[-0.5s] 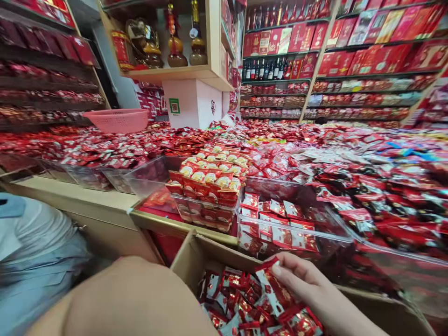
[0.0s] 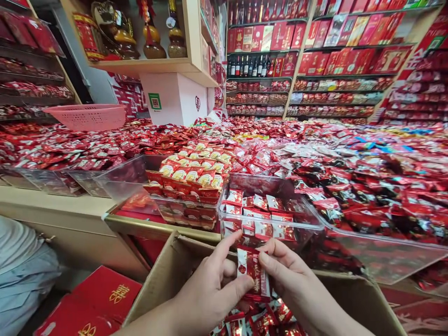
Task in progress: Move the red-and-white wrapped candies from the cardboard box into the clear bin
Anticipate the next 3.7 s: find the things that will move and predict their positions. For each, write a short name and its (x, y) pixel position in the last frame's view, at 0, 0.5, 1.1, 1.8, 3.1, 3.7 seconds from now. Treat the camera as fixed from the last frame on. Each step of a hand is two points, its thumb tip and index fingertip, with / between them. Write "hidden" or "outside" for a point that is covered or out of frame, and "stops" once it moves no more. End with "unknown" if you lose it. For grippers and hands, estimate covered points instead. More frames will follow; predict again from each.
red-and-white wrapped candy: (253, 273) (246, 285) (236, 203) (233, 207) (230, 204) hidden
right hand: (263, 254)/(263, 261) (251, 277)/(254, 277) (231, 199)/(240, 196) (237, 206)/(236, 202) (233, 207)/(228, 203) (249, 195)/(252, 198)

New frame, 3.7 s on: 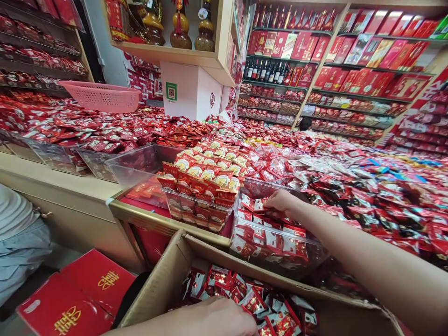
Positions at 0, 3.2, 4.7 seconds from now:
right hand: (261, 201)/(263, 204) (253, 184)/(257, 192) (251, 205)/(259, 209)

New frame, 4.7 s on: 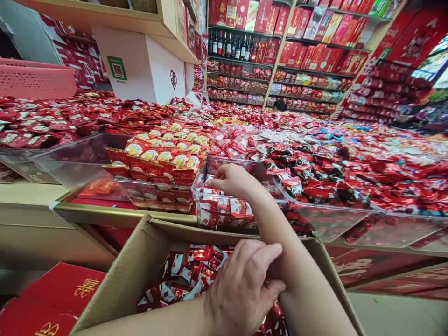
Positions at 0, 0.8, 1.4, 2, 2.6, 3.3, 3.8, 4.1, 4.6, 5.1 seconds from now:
red-and-white wrapped candy: hidden hidden hidden hidden (212, 210) (230, 184) (237, 178) hidden hidden hidden
left hand: (278, 280)/(284, 259) (275, 284)/(282, 259) (266, 279)/(264, 275) (233, 274)/(233, 260) (205, 229)/(216, 227) (192, 220)/(184, 199) (215, 259)/(224, 253) (228, 271)/(236, 266) (223, 302)/(218, 304) unknown
right hand: (208, 183)/(216, 185) (208, 183)/(216, 186) (208, 183)/(216, 187) (209, 183)/(217, 187) (233, 202)/(233, 191) (234, 190)/(251, 176) (239, 177)/(236, 175) (234, 180)/(237, 180) (199, 268)/(202, 275) unknown

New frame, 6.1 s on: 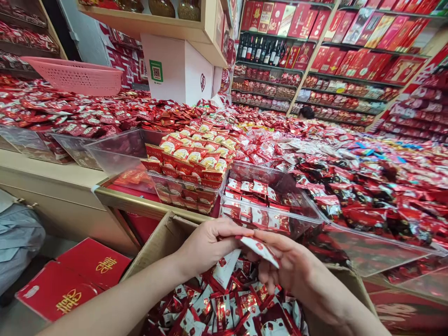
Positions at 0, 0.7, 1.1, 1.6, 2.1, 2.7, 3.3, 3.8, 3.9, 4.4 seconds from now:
red-and-white wrapped candy: (259, 250) (253, 246) (256, 248) (250, 245) (237, 185) hidden hidden hidden hidden hidden
red-and-white wrapped candy: (224, 269) (220, 297) (223, 297) (218, 286) (221, 283) (241, 280) (238, 286) (224, 253) (225, 255) (241, 243)
left hand: (247, 242)/(257, 238) (257, 266)/(235, 279) (256, 252)/(263, 265) (249, 243)/(256, 272) (249, 242)/(260, 262) (254, 267)/(258, 276) (252, 270)/(258, 277) (230, 219)/(235, 223) (231, 221)/(236, 224) (240, 228)/(234, 231)
right hand: (278, 256)/(255, 238) (261, 257)/(263, 253) (266, 260)/(260, 249) (268, 269)/(254, 254) (250, 188)/(254, 187) (233, 199)/(232, 201) (232, 199)/(229, 197) (237, 234)/(245, 240) (226, 274)/(237, 273) (244, 254)/(245, 264)

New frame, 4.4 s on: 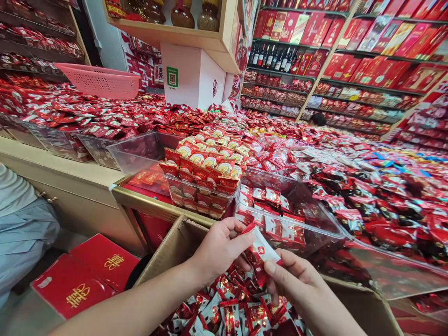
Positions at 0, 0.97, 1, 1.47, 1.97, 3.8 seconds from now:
red-and-white wrapped candy: (259, 252) (261, 203) (262, 203) hidden hidden hidden
left hand: (258, 237)/(251, 239) (260, 250)/(261, 264) (260, 250)/(262, 261) (252, 198)/(258, 201) (258, 202)/(256, 205) unknown
right hand: (263, 264)/(262, 274) (263, 202)/(259, 201) (264, 201)/(260, 200) (264, 212)/(262, 209) (270, 217)/(265, 212) unknown

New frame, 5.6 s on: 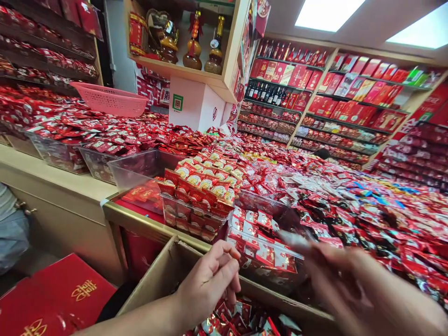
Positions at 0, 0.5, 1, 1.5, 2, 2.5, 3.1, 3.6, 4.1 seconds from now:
red-and-white wrapped candy: hidden hidden hidden hidden outside (253, 315) hidden hidden hidden
left hand: (236, 260)/(238, 263) (245, 324)/(260, 302) outside unknown
right hand: (302, 265)/(298, 253) (276, 218)/(274, 224) (280, 214)/(283, 218) outside outside (258, 313)/(256, 319) outside outside outside

